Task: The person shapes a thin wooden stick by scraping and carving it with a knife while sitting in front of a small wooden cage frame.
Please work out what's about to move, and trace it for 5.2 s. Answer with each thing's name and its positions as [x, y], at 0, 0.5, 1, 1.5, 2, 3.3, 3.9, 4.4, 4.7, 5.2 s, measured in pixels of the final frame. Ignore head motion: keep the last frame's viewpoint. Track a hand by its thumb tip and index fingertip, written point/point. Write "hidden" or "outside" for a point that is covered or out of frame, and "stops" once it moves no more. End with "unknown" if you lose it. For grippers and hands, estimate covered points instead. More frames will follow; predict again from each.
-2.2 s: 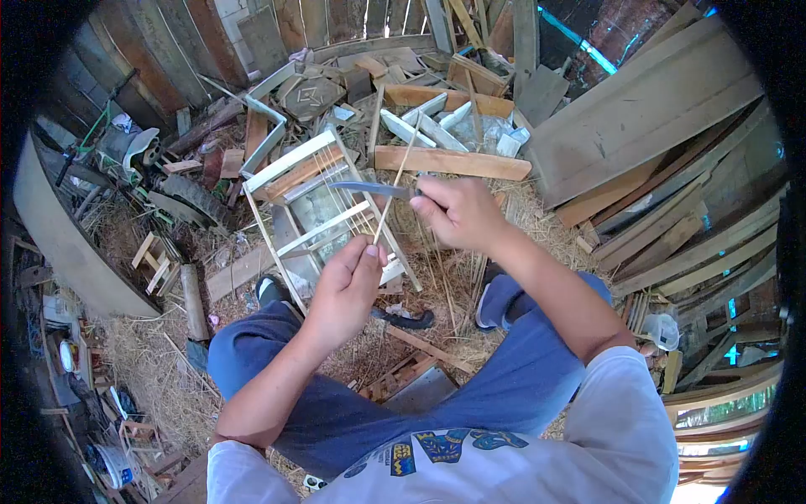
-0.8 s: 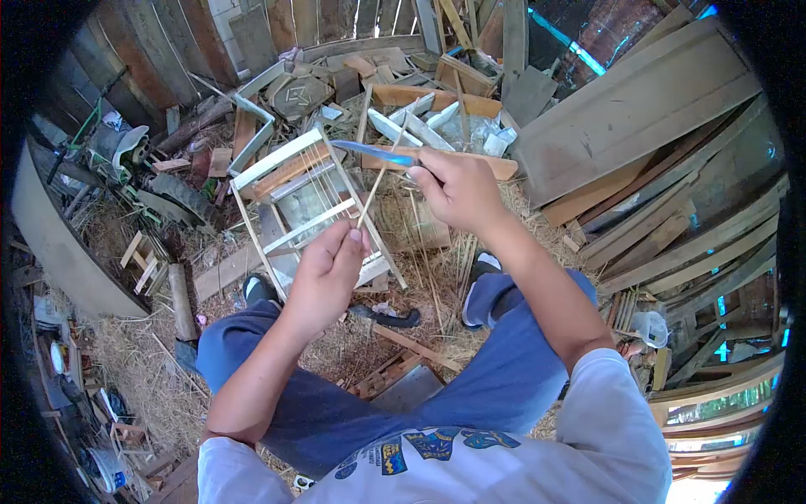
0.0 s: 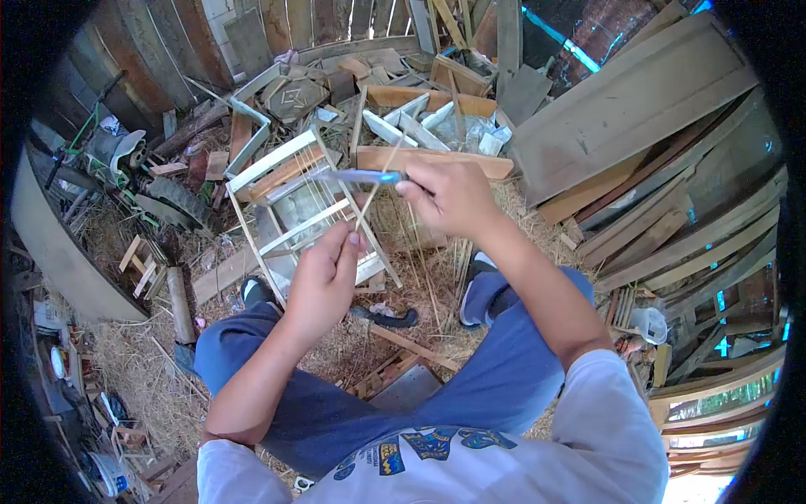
knife with a steel blade and dark handle: [382, 176] [367, 185] [381, 167] [392, 162] [426, 142] [361, 215] [437, 140] [414, 159] [374, 188] [420, 147]
right hand: [402, 188]/[415, 187] [387, 199]/[403, 199] [395, 185]/[410, 188] [402, 183]/[415, 183] [432, 145]/[437, 154] [379, 222]/[392, 222] [446, 151]/[451, 160] [424, 169]/[431, 177] [392, 200]/[401, 205] [428, 159]/[432, 172]

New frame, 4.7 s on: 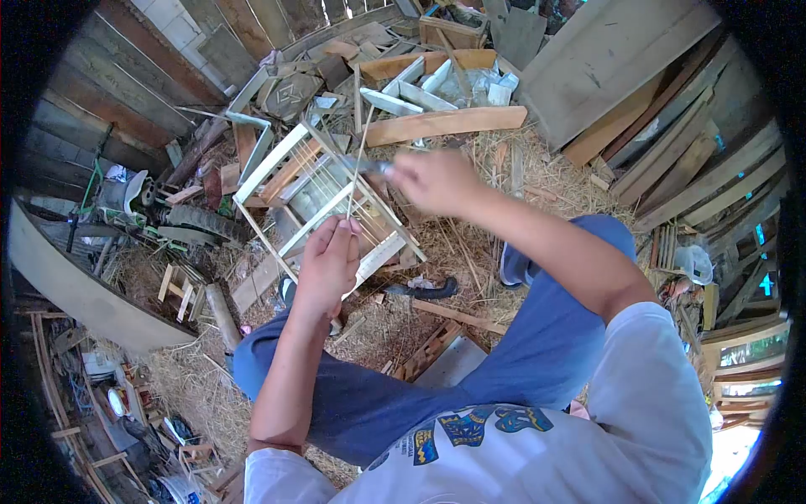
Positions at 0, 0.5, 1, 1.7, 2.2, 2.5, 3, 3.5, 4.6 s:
knife with a steel blade and dark handle: [371, 166] [411, 113] [433, 105] [435, 97] [392, 131] [378, 157] [427, 91] [423, 115] [376, 149]
thin wooden stick: [355, 183] [362, 191] [368, 193] [352, 189] [360, 188] [356, 188] [357, 183] [379, 192] [362, 189]
left hand: [348, 222]/[361, 233] [352, 228]/[364, 239] [355, 229]/[367, 242] [344, 231]/[352, 237] [346, 234]/[357, 241] [348, 221]/[360, 230] [346, 225]/[358, 238] [361, 232]/[371, 246] [353, 234]/[361, 241]
right hand: [392, 175]/[405, 178] [422, 124]/[432, 135] [446, 111]/[447, 120] [444, 103]/[450, 119] [404, 148]/[419, 154] [397, 165]/[407, 168] [435, 100]/[446, 115] [430, 124]/[439, 134] [399, 164]/[416, 165]

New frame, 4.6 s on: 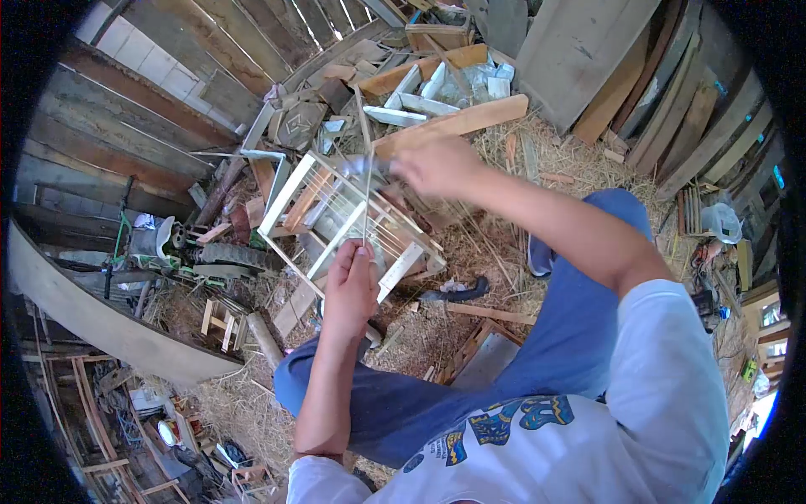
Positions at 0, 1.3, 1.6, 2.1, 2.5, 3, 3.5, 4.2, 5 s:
knife with a steel blade and dark handle: [377, 166] [402, 127] [390, 149] [414, 102] [391, 154] [417, 99] [409, 129] [372, 216] [365, 220]
thin wooden stick: [366, 207] [359, 203] [349, 201] [360, 203] [346, 194] [399, 199] [386, 193] [370, 202] [358, 205]
left hand: [365, 249]/[373, 255] [357, 242]/[371, 252] [350, 238]/[364, 247] [360, 241]/[372, 248] [353, 234]/[362, 240] [399, 244]/[403, 247] [379, 223]/[394, 237] [370, 232]/[383, 244] [361, 237]/[376, 247]
right hand: [400, 176]/[418, 174] [409, 136]/[421, 140] [398, 153]/[409, 156] [426, 115]/[439, 124] [395, 166]/[408, 172] [405, 127]/[409, 133] [403, 135]/[406, 146] [393, 216]/[410, 205] [384, 218]/[400, 209]

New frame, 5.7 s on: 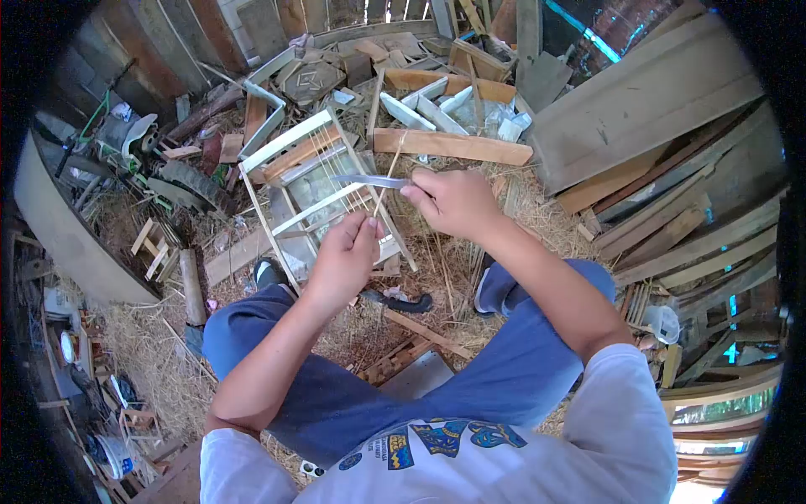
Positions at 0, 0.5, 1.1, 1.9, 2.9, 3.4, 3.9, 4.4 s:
knife with a steel blade and dark handle: [390, 183] [410, 169] [451, 134] [455, 118] [392, 182] [449, 121] [436, 137] [377, 201]
thin wooden stick: [383, 192] [387, 193] [402, 196] [392, 199] [388, 198] [378, 188] [372, 186] [381, 178]
left hand: [374, 216]/[380, 234] [378, 223]/[386, 241] [384, 232]/[386, 248] [381, 230]/[388, 251] [376, 224]/[385, 238] [364, 218]/[375, 233] [361, 205]/[369, 225] [368, 213]/[379, 226]
right hand: [417, 176]/[429, 181] [427, 176]/[436, 180] [457, 138]/[462, 148] [456, 135]/[461, 152] [412, 193]/[427, 199] [457, 138]/[461, 152] [445, 150]/[442, 169] [396, 212]/[416, 216]

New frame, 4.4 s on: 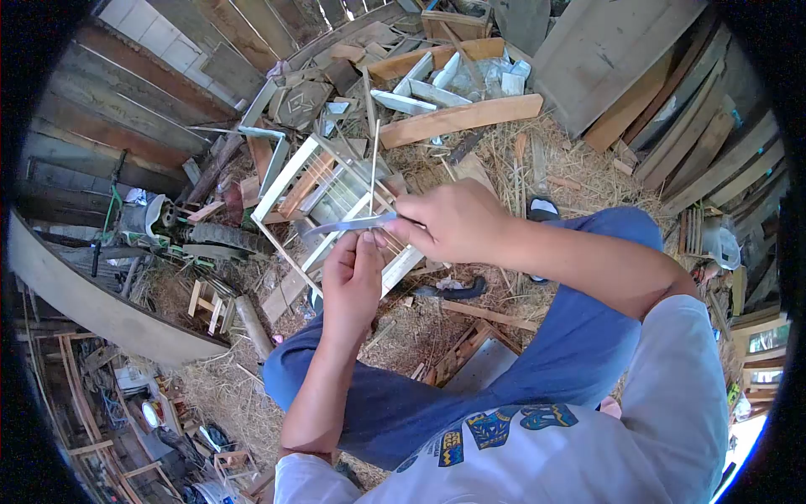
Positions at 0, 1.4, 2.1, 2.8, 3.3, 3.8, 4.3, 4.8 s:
knife with a steel blade and dark handle: [373, 222] [384, 195] [377, 216] [378, 221] [386, 180] [426, 110] [425, 128] [380, 230]
thin wooden stick: [373, 195] [375, 207] [369, 201] [373, 204] [371, 205] [383, 211] [392, 215] [377, 210]
left hand: [371, 235]/[386, 244] [373, 239]/[389, 248] [365, 236]/[380, 243] [372, 238]/[385, 244] [367, 232]/[382, 244] [378, 245]/[394, 261] [384, 249]/[398, 265] [374, 240]/[387, 251]
right hand: [394, 228]/[419, 222] [407, 202]/[428, 205] [394, 218]/[420, 214] [395, 222]/[414, 213] [405, 181]/[424, 184] [440, 117]/[451, 132] [433, 135]/[448, 148] [398, 235]/[420, 232]

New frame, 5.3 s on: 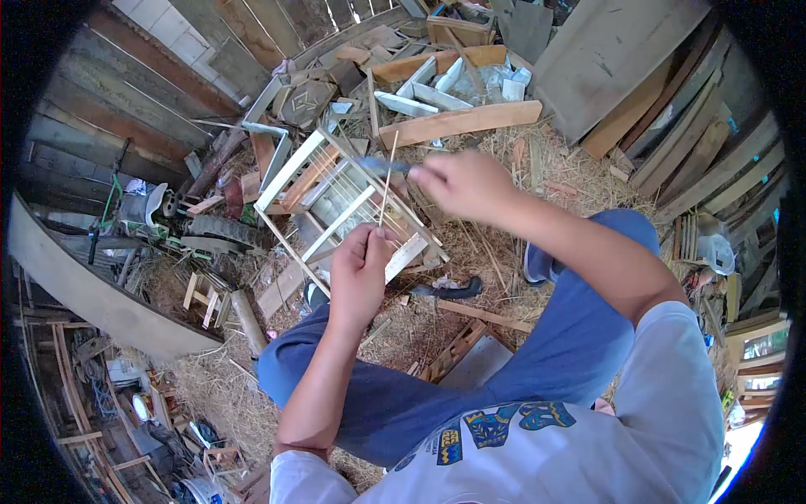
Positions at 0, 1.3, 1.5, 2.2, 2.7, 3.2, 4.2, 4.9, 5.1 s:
knife with a steel blade and dark handle: [397, 168] [432, 118] [383, 197] [441, 105] [385, 210] [404, 151] [379, 216] [382, 213] [386, 204]
right hand: [416, 176]/[437, 184] [444, 129]/[453, 141] [401, 208]/[421, 204] [452, 116]/[464, 131] [405, 212]/[430, 205] [425, 163]/[445, 169] [402, 223]/[423, 217] [402, 222]/[422, 214] [406, 209]/[428, 202]

